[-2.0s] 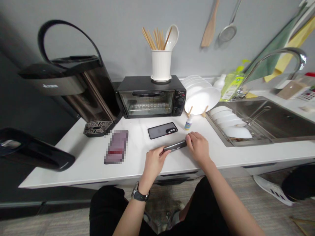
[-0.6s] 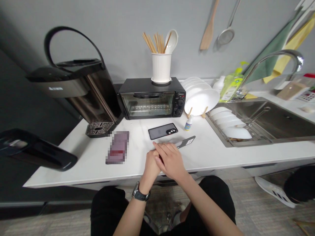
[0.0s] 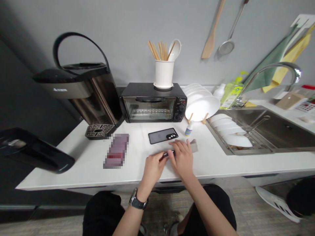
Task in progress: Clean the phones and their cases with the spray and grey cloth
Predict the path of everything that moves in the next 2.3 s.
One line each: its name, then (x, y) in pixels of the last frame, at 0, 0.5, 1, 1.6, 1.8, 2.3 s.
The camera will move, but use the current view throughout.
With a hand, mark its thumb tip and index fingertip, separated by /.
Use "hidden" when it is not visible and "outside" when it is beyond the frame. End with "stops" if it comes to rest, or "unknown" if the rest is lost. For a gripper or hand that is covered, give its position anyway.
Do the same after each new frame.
dark grey smartphone: (170, 153) (174, 152) (175, 152) (177, 151) (176, 151) (184, 150)
grey cleaning cloth: (192, 146) (198, 143) (173, 148) (187, 143) (187, 143) (169, 152)
right hand: (168, 150)/(167, 146) (179, 147)/(176, 140) (152, 163)/(151, 150) (188, 142)/(189, 144) (189, 142)/(187, 143) (168, 156)/(160, 146)

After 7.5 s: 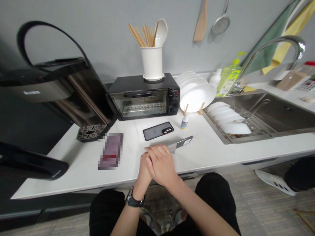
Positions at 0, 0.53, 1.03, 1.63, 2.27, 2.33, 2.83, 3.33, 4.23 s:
dark grey smartphone: (178, 144) (172, 147) (165, 149) (165, 146) (164, 142) (164, 143) (173, 138) hidden hidden
grey cleaning cloth: (170, 148) (179, 143) (186, 139) (169, 144) (190, 140) (176, 135) (178, 130) (191, 130) (169, 139)
left hand: (157, 155)/(160, 156) (164, 152)/(166, 151) (161, 153)/(163, 155) unknown
right hand: (148, 156)/(146, 149) (181, 136)/(179, 142) (168, 145)/(167, 142) (152, 155)/(148, 147) (167, 138)/(160, 134) (167, 138)/(159, 135) (184, 130)/(175, 126) (162, 140)/(159, 130) (165, 137)/(168, 135)

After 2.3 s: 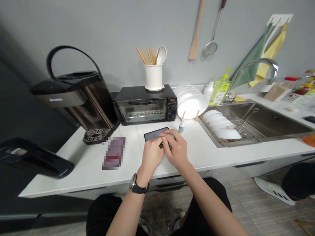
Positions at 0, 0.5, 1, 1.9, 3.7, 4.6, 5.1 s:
dark grey smartphone: (162, 144) (171, 140) hidden hidden hidden (160, 145) (162, 145)
grey cleaning cloth: (172, 136) (174, 131) (185, 131) (167, 140) (178, 132) (157, 142) (158, 139)
left hand: (164, 141)/(166, 146) (173, 145)/(173, 143) unknown
right hand: (165, 137)/(159, 135) (179, 131)/(172, 128) (161, 140)/(158, 132) (164, 138)/(166, 137) (156, 138)/(155, 138) (159, 143)/(156, 141) (161, 138)/(162, 139)

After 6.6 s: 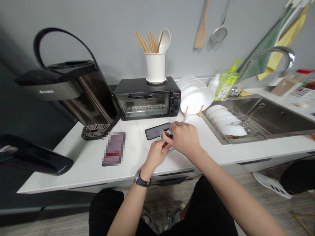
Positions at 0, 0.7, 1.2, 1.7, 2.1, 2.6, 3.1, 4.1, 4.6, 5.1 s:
grey cleaning cloth: hidden (173, 131) (167, 138) (163, 134) (174, 133) (168, 134) (165, 133) (169, 137) (188, 132) (189, 133)
right hand: (164, 131)/(173, 132) (164, 133)/(175, 132) (166, 137)/(169, 128) (165, 133)/(165, 135) (167, 134)/(175, 131) (164, 135)/(162, 134) (166, 133)/(167, 136) (167, 136)/(174, 134) (163, 139)/(161, 141) (164, 141)/(166, 145)

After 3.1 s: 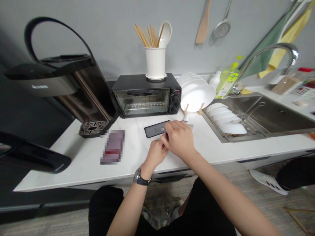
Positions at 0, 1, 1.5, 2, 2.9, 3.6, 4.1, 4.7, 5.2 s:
dark grey smartphone: (165, 136) (172, 140) hidden hidden (169, 155) (176, 151) (169, 154) (166, 154) (178, 151)
grey cleaning cloth: (165, 131) (169, 135) (188, 130) (190, 131) (185, 151) (169, 153) (175, 147) (184, 151) (168, 153)
left hand: (165, 145)/(169, 144) (167, 145)/(171, 147) (165, 147)/(168, 151) (166, 147)/(167, 151) (168, 163)/(171, 154) (161, 162)/(156, 137) (159, 160)/(152, 135) (164, 165)/(153, 135) (153, 162)/(151, 137)
right hand: (166, 131)/(167, 134) (167, 135)/(174, 132) (163, 137)/(161, 139) (164, 139)/(165, 143) (194, 163)/(180, 156) (158, 179)/(156, 161) (158, 157)/(161, 145) (179, 159)/(175, 148) (152, 170)/(150, 157)

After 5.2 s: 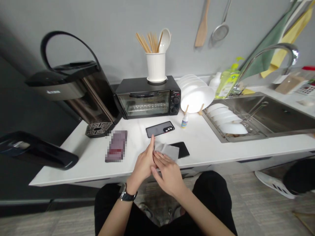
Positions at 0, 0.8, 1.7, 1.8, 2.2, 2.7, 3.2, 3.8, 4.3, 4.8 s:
dark grey smartphone: (177, 151) (177, 149) (176, 149) (176, 149) (168, 151) (172, 150) (163, 153) (168, 151) (175, 151) (165, 154)
grey cleaning cloth: (167, 152) (170, 148) (168, 149) (170, 151) (187, 148) (172, 154) (180, 146) (186, 149) (169, 154) (182, 150)
left hand: (154, 161)/(152, 137) (157, 159)/(155, 136) (158, 160)/(157, 136) (159, 161)/(158, 137) (165, 164)/(160, 137) (161, 162)/(158, 136) (165, 163)/(159, 136) (166, 165)/(160, 137) (161, 162)/(159, 138) (166, 164)/(161, 138)
right hand: (152, 168)/(151, 156) (153, 161)/(156, 148) (151, 168)/(153, 152) (155, 171)/(154, 156) (181, 154)/(180, 144) (165, 171)/(161, 157) (166, 155)/(168, 142) (184, 159)/(181, 147) (159, 173)/(156, 158) (171, 155)/(173, 143)

